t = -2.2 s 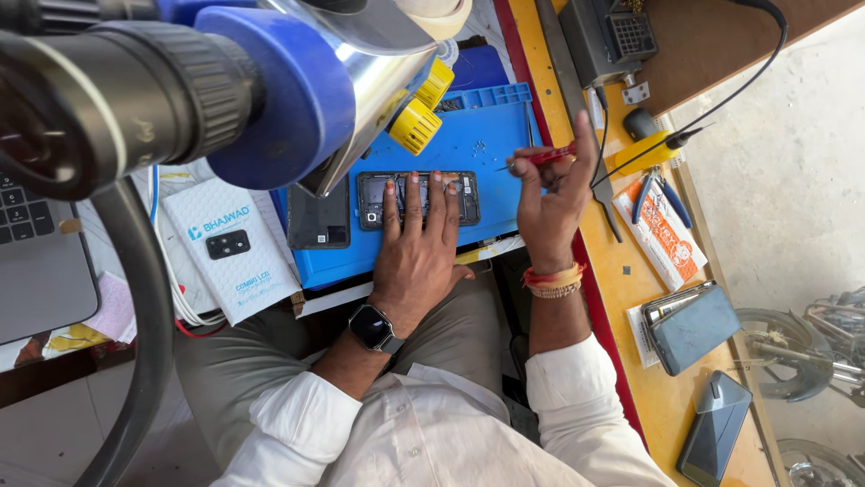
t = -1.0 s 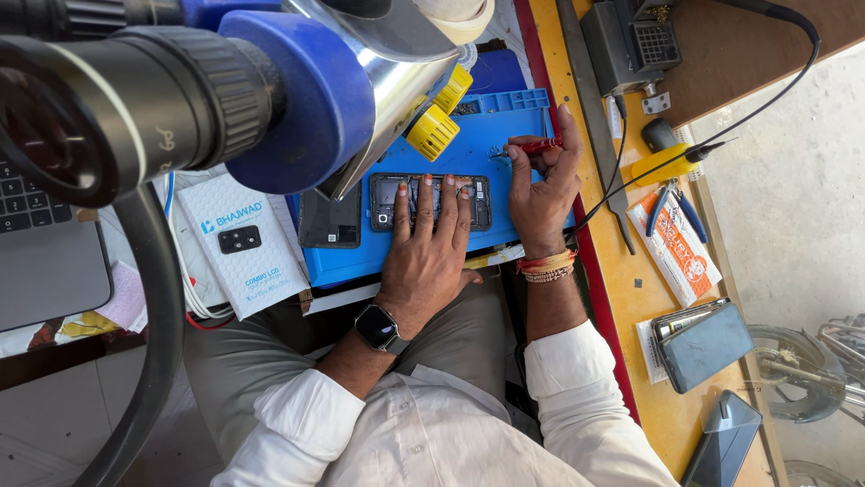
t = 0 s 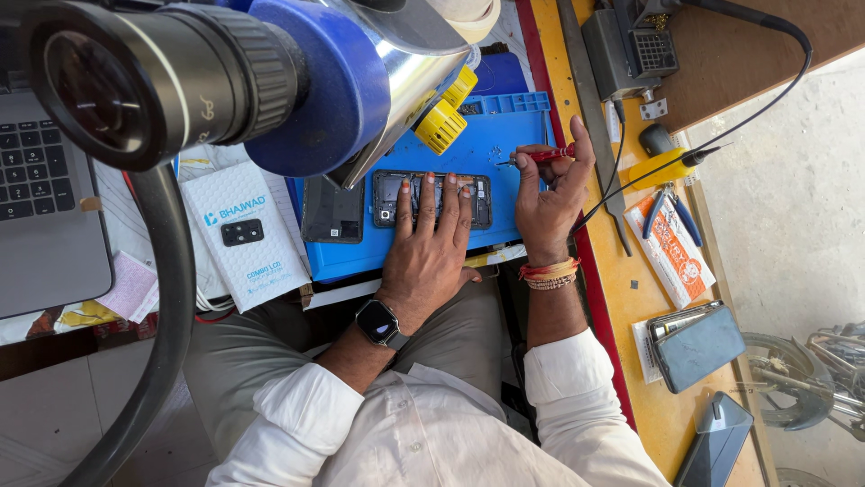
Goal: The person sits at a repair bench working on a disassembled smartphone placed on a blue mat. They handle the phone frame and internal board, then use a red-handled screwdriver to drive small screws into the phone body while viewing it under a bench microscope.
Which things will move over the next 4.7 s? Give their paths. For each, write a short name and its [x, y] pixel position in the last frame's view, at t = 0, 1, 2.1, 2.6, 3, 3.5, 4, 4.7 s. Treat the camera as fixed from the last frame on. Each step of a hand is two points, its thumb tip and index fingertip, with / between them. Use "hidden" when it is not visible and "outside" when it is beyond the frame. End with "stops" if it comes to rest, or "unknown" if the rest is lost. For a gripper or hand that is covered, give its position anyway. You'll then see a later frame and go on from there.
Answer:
red-handled screwdriver: [545, 156] [407, 202] [386, 209] [380, 211] [384, 209] [382, 220] [376, 212] [528, 147]
left hand: [479, 281]/[464, 192] [459, 239]/[452, 204] [463, 239]/[450, 197] [462, 239]/[450, 193] [467, 243]/[456, 191] [460, 239]/[446, 195] [458, 231]/[439, 187] [471, 281]/[458, 190]
right hand: [523, 155]/[577, 120] [388, 211]/[416, 164] [373, 211]/[373, 168] [379, 207]/[374, 166] [369, 216]/[373, 165] [362, 210]/[353, 172] [359, 211]/[349, 171] [510, 147]/[568, 108]

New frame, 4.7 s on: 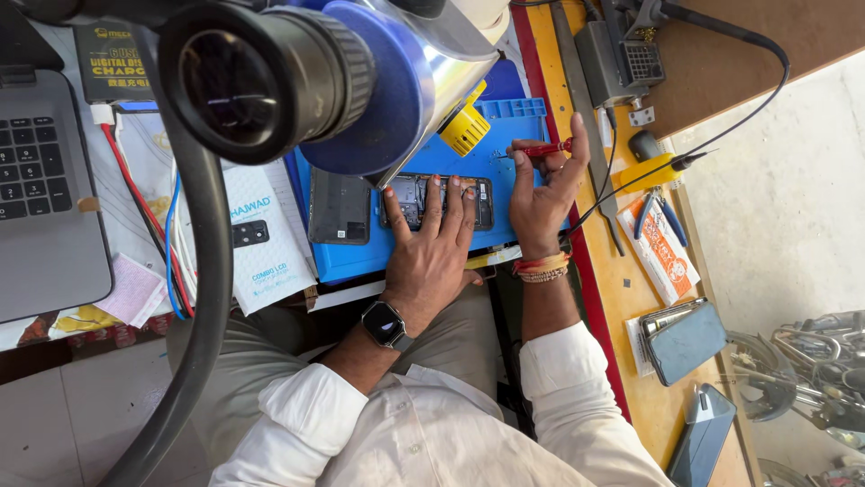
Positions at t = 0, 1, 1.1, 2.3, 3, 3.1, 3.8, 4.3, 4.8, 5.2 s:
red-handled screwdriver: [538, 150] [505, 155] [463, 159] [403, 161] [395, 158] [398, 159] [399, 159] [400, 157] [437, 165] [550, 163]
left hand: [481, 280]/[470, 191] [471, 277]/[462, 191] [465, 258]/[460, 192] [465, 251]/[465, 205] [467, 251]/[467, 210] [468, 249]/[468, 209] [465, 247]/[464, 205] [473, 248]/[469, 206] [475, 263]/[468, 208] [482, 283]/[471, 194]
right hand: [519, 151]/[578, 114] [479, 156]/[535, 121] [443, 166]/[489, 127] [397, 166]/[422, 127] [391, 160]/[392, 147] [391, 161]/[393, 152] [387, 159]/[397, 147] [388, 164]/[390, 151] [419, 172]/[451, 133] [534, 159]/[581, 132]

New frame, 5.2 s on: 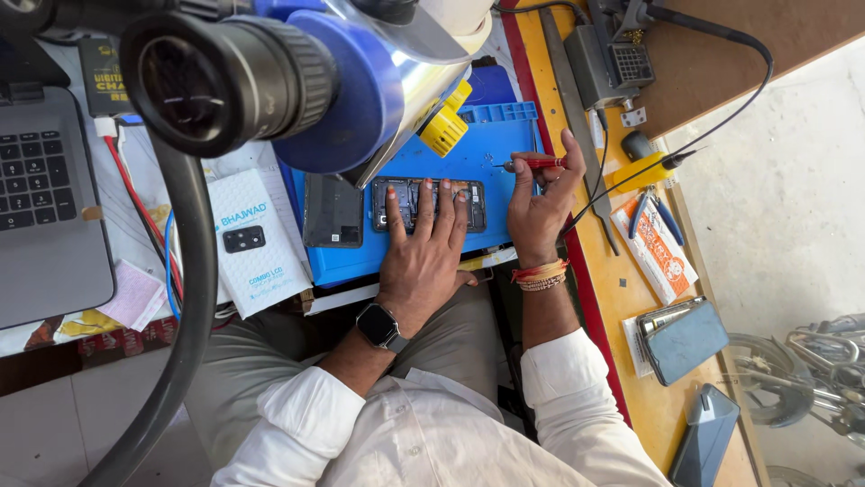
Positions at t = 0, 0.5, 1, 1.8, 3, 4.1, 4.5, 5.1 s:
red-handled screwdriver: [538, 162] [524, 159] [523, 159] [444, 165] [446, 201] [440, 199] stops
left hand: [475, 283]/[461, 195] [475, 284]/[461, 196] [476, 282]/[459, 194] [461, 243]/[457, 200] [459, 232]/[462, 192] [455, 241]/[461, 196] [460, 249]/[456, 204] [458, 272]/[460, 213]
right hand: [522, 159]/[567, 131] [508, 158]/[548, 127] [510, 158]/[552, 126] [426, 170]/[459, 133] [425, 207]/[458, 165] [419, 207]/[446, 163] [413, 208]/[431, 165] [417, 204]/[440, 159]

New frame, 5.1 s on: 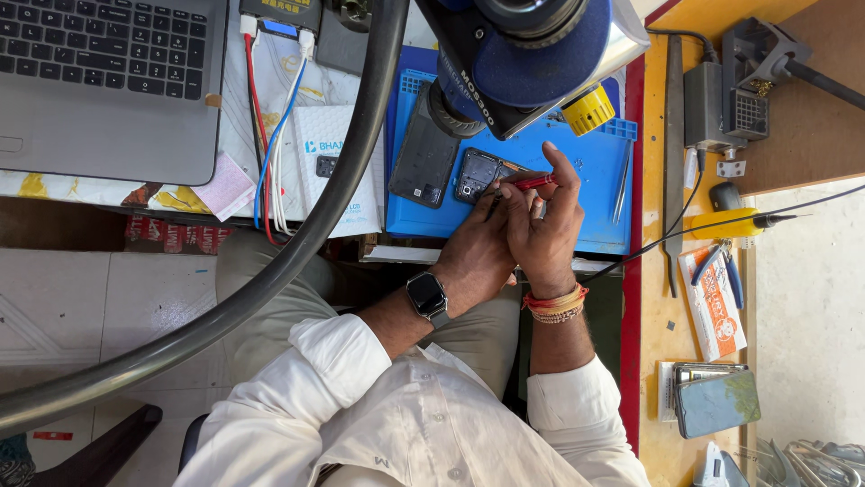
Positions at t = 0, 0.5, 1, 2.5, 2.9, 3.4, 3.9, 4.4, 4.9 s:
red-handled screwdriver: [530, 183] [527, 188] [523, 187] [507, 193] [504, 185] [506, 185] [623, 171] [613, 167] [603, 167]
left hand: [513, 263]/[536, 207] [514, 248]/[532, 203] [517, 247]/[533, 203] [524, 241]/[537, 202] [530, 232]/[533, 196] [529, 250]/[541, 196] [533, 254]/[541, 200] [528, 245]/[538, 197] [524, 227]/[534, 192]
right hand: [508, 184]/[550, 146] [504, 188]/[547, 152] [501, 188]/[541, 153] [509, 187]/[525, 149] [498, 192]/[517, 157] [496, 195]/[526, 148] [604, 169]/[669, 147] [597, 166]/[656, 143] [584, 160]/[651, 140]

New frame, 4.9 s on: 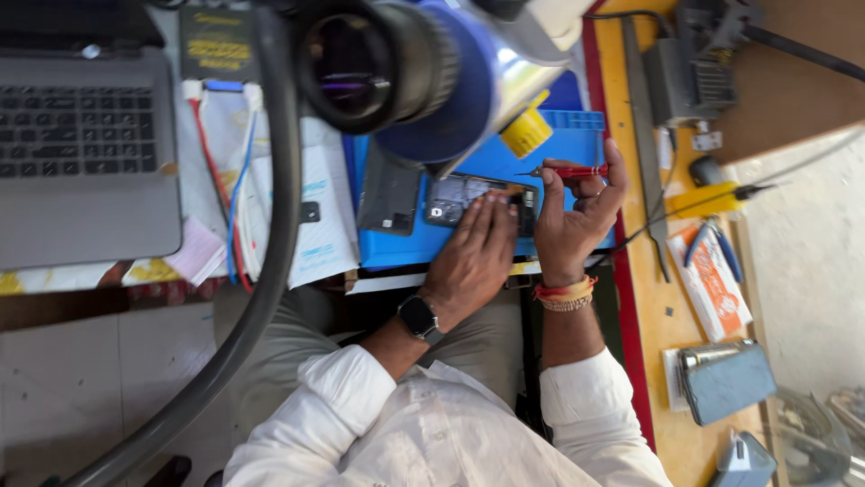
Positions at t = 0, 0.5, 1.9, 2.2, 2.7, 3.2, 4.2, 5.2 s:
red-handled screwdriver: [569, 172] [522, 166] [509, 160] [491, 166] hidden hidden hidden hidden
left hand: [502, 242]/[506, 205] [510, 253]/[508, 213] [512, 254]/[507, 216] [513, 255]/[509, 216] [515, 259]/[512, 212] [511, 256]/[508, 210] [500, 238]/[494, 213] [508, 245]/[503, 242]
right hand: [549, 167]/[611, 139] [500, 167]/[544, 143] [490, 160]/[524, 146] [476, 166]/[483, 151] [486, 157]/[485, 139] [490, 150]/[493, 142] [519, 148]/[508, 125] [521, 150]/[522, 117]

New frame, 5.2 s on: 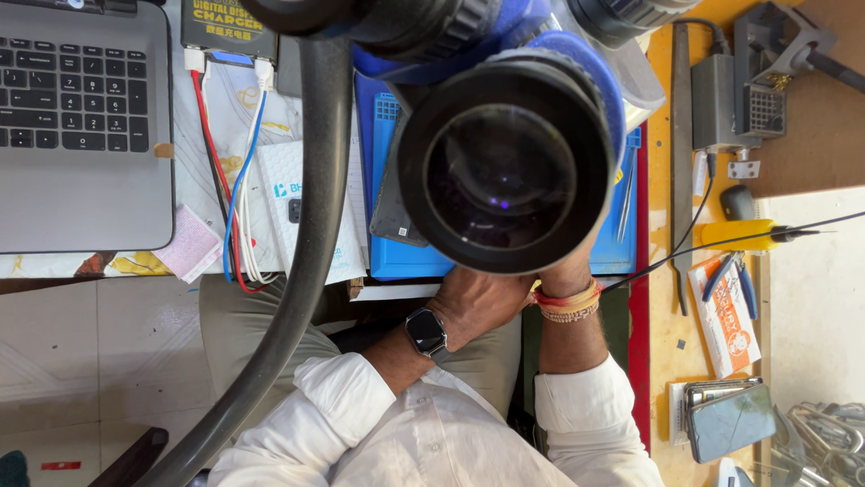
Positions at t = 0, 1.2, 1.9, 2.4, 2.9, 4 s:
red-handled screwdriver: hidden hidden [525, 187] [661, 221] [649, 214] [639, 234]
left hand: [527, 272]/[522, 267] [529, 279]/[534, 244] [535, 291]/[542, 239] [543, 314]/[550, 236] stops
right hand: [561, 180]/[565, 140] [528, 185]/[527, 164] [506, 195]/[532, 160] [637, 213]/[712, 199] [628, 209]/[694, 194] [609, 226]/[678, 214]

